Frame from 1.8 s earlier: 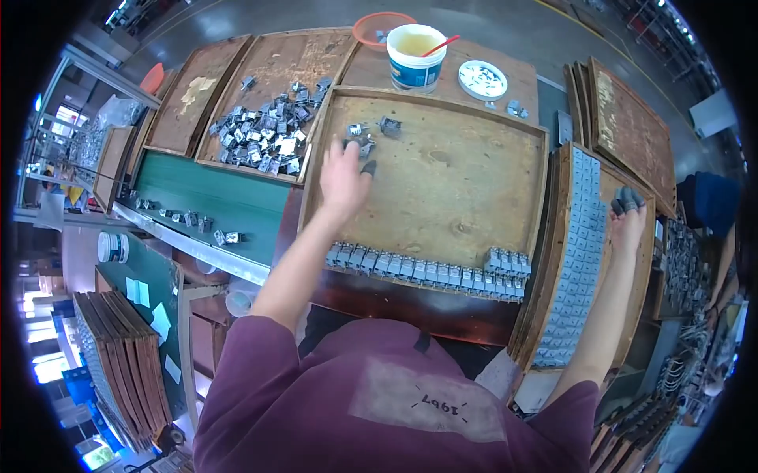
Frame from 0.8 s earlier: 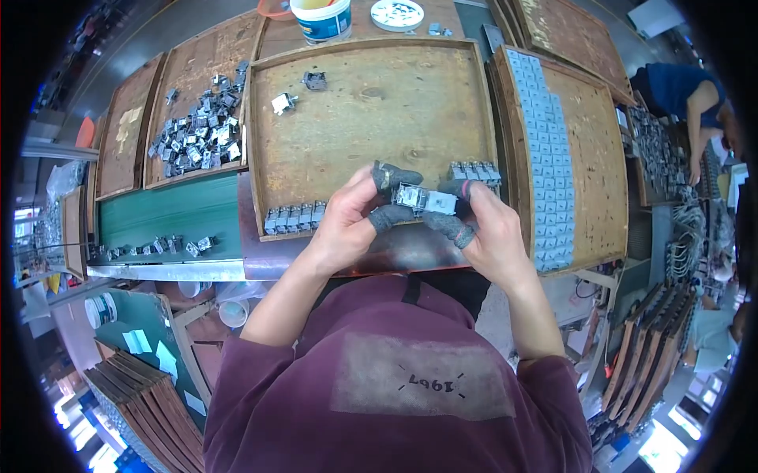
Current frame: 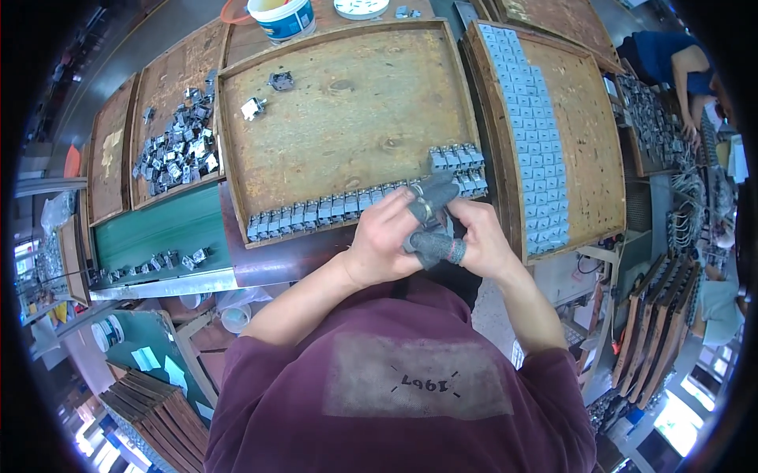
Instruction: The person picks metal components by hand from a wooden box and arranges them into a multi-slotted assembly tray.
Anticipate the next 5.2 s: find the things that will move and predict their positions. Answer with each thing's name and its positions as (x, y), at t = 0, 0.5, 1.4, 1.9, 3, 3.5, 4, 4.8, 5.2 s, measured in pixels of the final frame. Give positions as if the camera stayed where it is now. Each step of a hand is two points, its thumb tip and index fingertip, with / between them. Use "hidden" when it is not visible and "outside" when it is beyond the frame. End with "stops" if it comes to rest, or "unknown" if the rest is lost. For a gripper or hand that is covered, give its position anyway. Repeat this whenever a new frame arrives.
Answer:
metal switch mechanism: (434, 221) (414, 153) (425, 155) stops
metal switch mechanism: (200, 254) (200, 254) (197, 258) (287, 207) (421, 224) (402, 154) (412, 157) stops
metal switch mechanism: (281, 82) (281, 82) (281, 82) (281, 82) (281, 82) (281, 82) (281, 82) (358, 153) (359, 180)
gray switch housing: (439, 228) (417, 162) (427, 164) stops
gray switch housing: hidden hidden (539, 78) (382, 203) (428, 229) (406, 163) (414, 166) stops
gray switch housing: hidden hidden hidden hidden hidden hidden (561, 90) (468, 162) (429, 198)
left hand: (440, 245)/(445, 189) (410, 172)/(414, 145) (212, 250)/(213, 250) (291, 218)/(284, 185) (428, 247)/(423, 195) (398, 176)/(404, 149) (317, 105)/(312, 71) (375, 160)/(381, 127) (363, 198)/(363, 156)
right hand: (422, 243)/(441, 220) (555, 102)/(554, 103) (548, 70)/(544, 56) (397, 211)/(395, 186) (413, 244)/(428, 220) (552, 93)/(553, 96) (557, 81)/(559, 82) (465, 153)/(462, 140) (420, 215)/(422, 187)

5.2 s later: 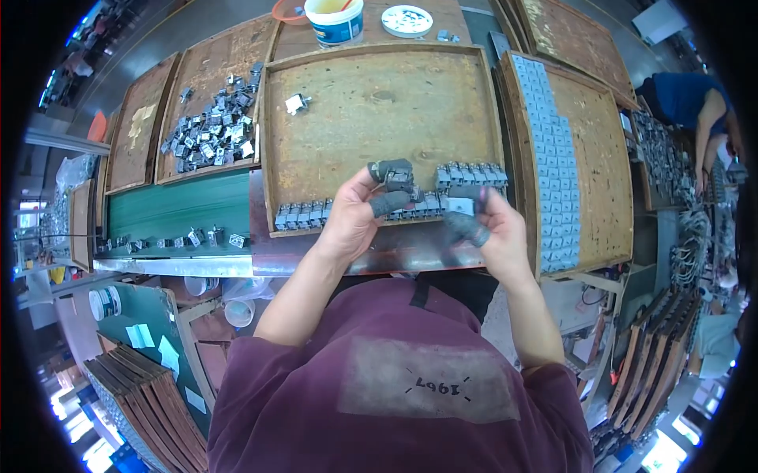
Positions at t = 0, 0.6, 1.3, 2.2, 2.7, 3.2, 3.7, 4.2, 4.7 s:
metal switch mechanism: (399, 180) (430, 205) (452, 217) (430, 171) stops
metal switch mechanism: (238, 240) (238, 240) (238, 240) (238, 240) (249, 227) (380, 242) (409, 226) (436, 229) (394, 164)
gray switch housing: (459, 206) (445, 207) (456, 224) (431, 180) stops
gray switch housing: hidden hidden hidden (589, 121) (473, 183) (405, 246) (422, 227) (443, 234) (398, 172)
left hand: (401, 197)/(404, 160) (433, 232)/(435, 186) (446, 237)/(458, 195) (277, 205)/(271, 201) (253, 232)/(253, 212) (384, 253)/(382, 217) (411, 254)/(416, 211) (446, 255)/(442, 202) (385, 185)/(392, 165)
right hand: (451, 219)/(454, 195) (456, 219)/(459, 201) (450, 230)/(456, 200) (593, 113)/(590, 110) (478, 172)/(478, 156) (415, 251)/(426, 229) (436, 233)/(437, 217) (425, 252)/(440, 232) (568, 125)/(570, 130)

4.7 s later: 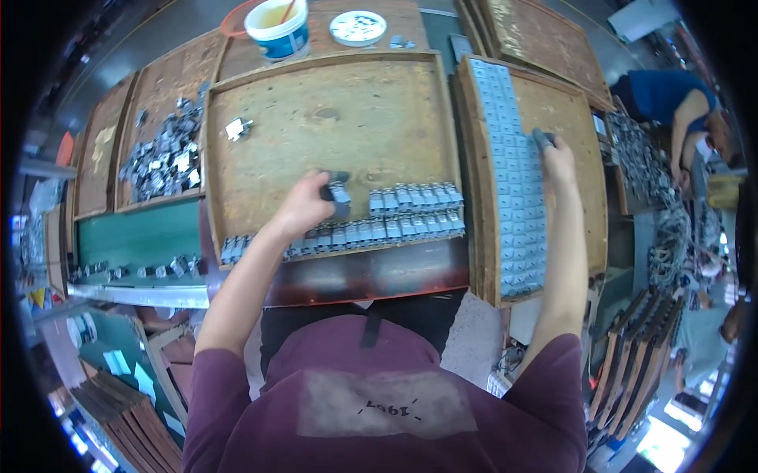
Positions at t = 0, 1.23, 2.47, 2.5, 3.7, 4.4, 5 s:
metal switch mechanism: (338, 189) (362, 198) stops
metal switch mechanism: (195, 265) (220, 257) (359, 275) (361, 274) (349, 199) stops
metal switch mechanism: (179, 265) (179, 265) (179, 265) (179, 265) (179, 265) (202, 253) (279, 259)
gray switch housing: (341, 199) (363, 207) stops
gray switch housing: hidden (400, 222) (368, 283) (370, 283) (350, 208) stops
gray switch housing: hidden hidden hidden hidden (552, 150) (479, 187) (372, 253)
left hand: (332, 210)/(341, 187) (216, 265)/(206, 233) (367, 295)/(358, 236) (374, 303)/(366, 240) (224, 242)/(216, 226) (202, 265)/(192, 253) (282, 269)/(273, 235)
right hand: (537, 131)/(539, 137) (399, 229)/(405, 200) (357, 290)/(373, 264) (356, 292)/(374, 265) (545, 139)/(542, 146) (476, 182)/(477, 163) (352, 281)/(354, 241)

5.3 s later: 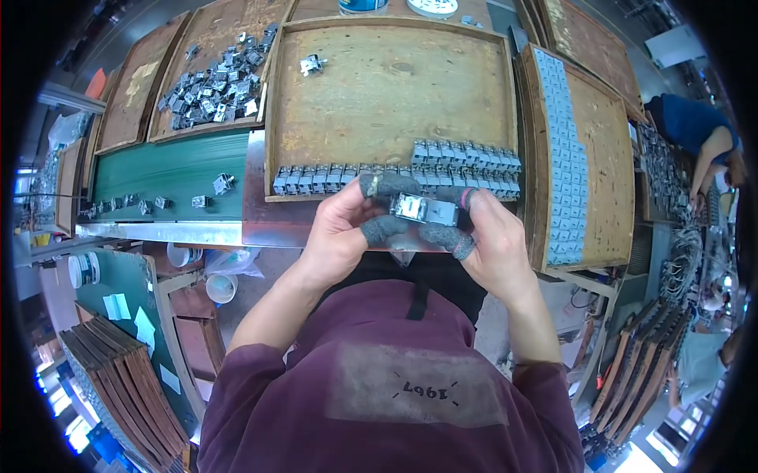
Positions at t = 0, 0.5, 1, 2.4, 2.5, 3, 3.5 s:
metal switch mechanism: (409, 207) (443, 201) (451, 202) (411, 145) stops
metal switch mechanism: (223, 184) (223, 184) (223, 184) (223, 184) (225, 180) (223, 182) (296, 175)
gray switch housing: (441, 213) (456, 206) (455, 216) (412, 154) stops
gray switch housing: hidden hidden hidden (588, 156) (568, 155) (502, 168) (462, 183)
left hand: (398, 224)/(403, 183) (427, 219)/(445, 182) (457, 227)/(468, 169) (238, 183)/(232, 166) (232, 195)/(227, 177) (237, 181)/(233, 161) (326, 161)/(335, 152)
right hand: (440, 224)/(454, 200) (460, 221)/(468, 198) (447, 224)/(457, 196) (603, 152)/(596, 140) (582, 146)/(573, 133) (508, 156)/(506, 141) (454, 196)/(462, 163)

